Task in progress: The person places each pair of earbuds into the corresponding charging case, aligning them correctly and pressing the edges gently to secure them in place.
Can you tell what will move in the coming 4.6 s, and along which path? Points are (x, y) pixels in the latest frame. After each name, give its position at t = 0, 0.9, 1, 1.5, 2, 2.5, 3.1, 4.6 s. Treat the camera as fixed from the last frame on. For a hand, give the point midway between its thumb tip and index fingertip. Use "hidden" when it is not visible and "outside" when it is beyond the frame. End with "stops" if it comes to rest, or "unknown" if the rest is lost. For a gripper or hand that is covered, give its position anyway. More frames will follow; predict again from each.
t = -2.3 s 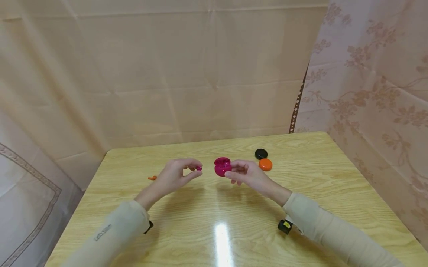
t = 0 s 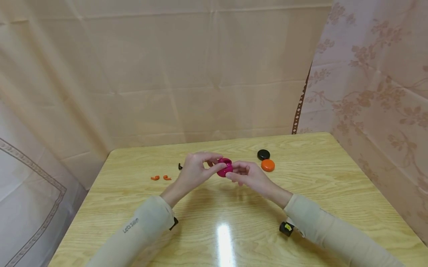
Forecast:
left hand: (225, 163) (226, 163) (226, 164) (227, 165) (226, 165) (224, 164) (223, 165) (223, 174)

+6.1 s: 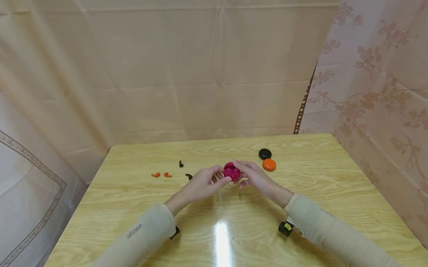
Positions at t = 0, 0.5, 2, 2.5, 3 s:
magenta charging case: (232, 172) (232, 174) (276, 158) (286, 155) (286, 156)
left hand: (231, 179) (232, 182) (277, 166) (280, 155) (283, 159)
right hand: (231, 166) (231, 168) (277, 154) (287, 150) (288, 151)

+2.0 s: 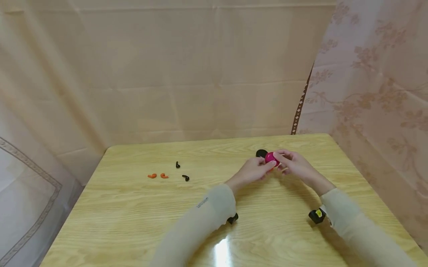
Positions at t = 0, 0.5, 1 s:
magenta charging case: (272, 159) (283, 155) (283, 156)
left hand: (273, 167) (277, 156) (280, 160)
right hand: (274, 155) (285, 151) (285, 151)

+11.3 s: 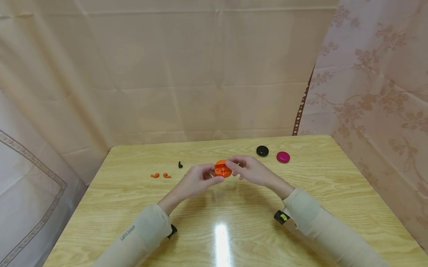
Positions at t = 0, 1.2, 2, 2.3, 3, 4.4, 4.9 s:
left hand: (224, 178) (223, 176) (217, 174) (203, 172) (162, 170) (158, 178) (157, 178)
right hand: (226, 165) (226, 173) (227, 173) (229, 172) stops

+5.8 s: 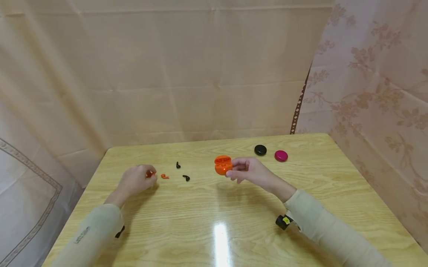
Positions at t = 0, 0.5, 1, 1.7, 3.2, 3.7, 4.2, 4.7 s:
orange earbud: (152, 174) (154, 172) (158, 172) (166, 170) (181, 169) (186, 168) (190, 169) (193, 168)
left hand: (156, 175) (159, 174) (162, 173) (172, 171) (184, 170) (189, 170) (192, 171) (195, 170)

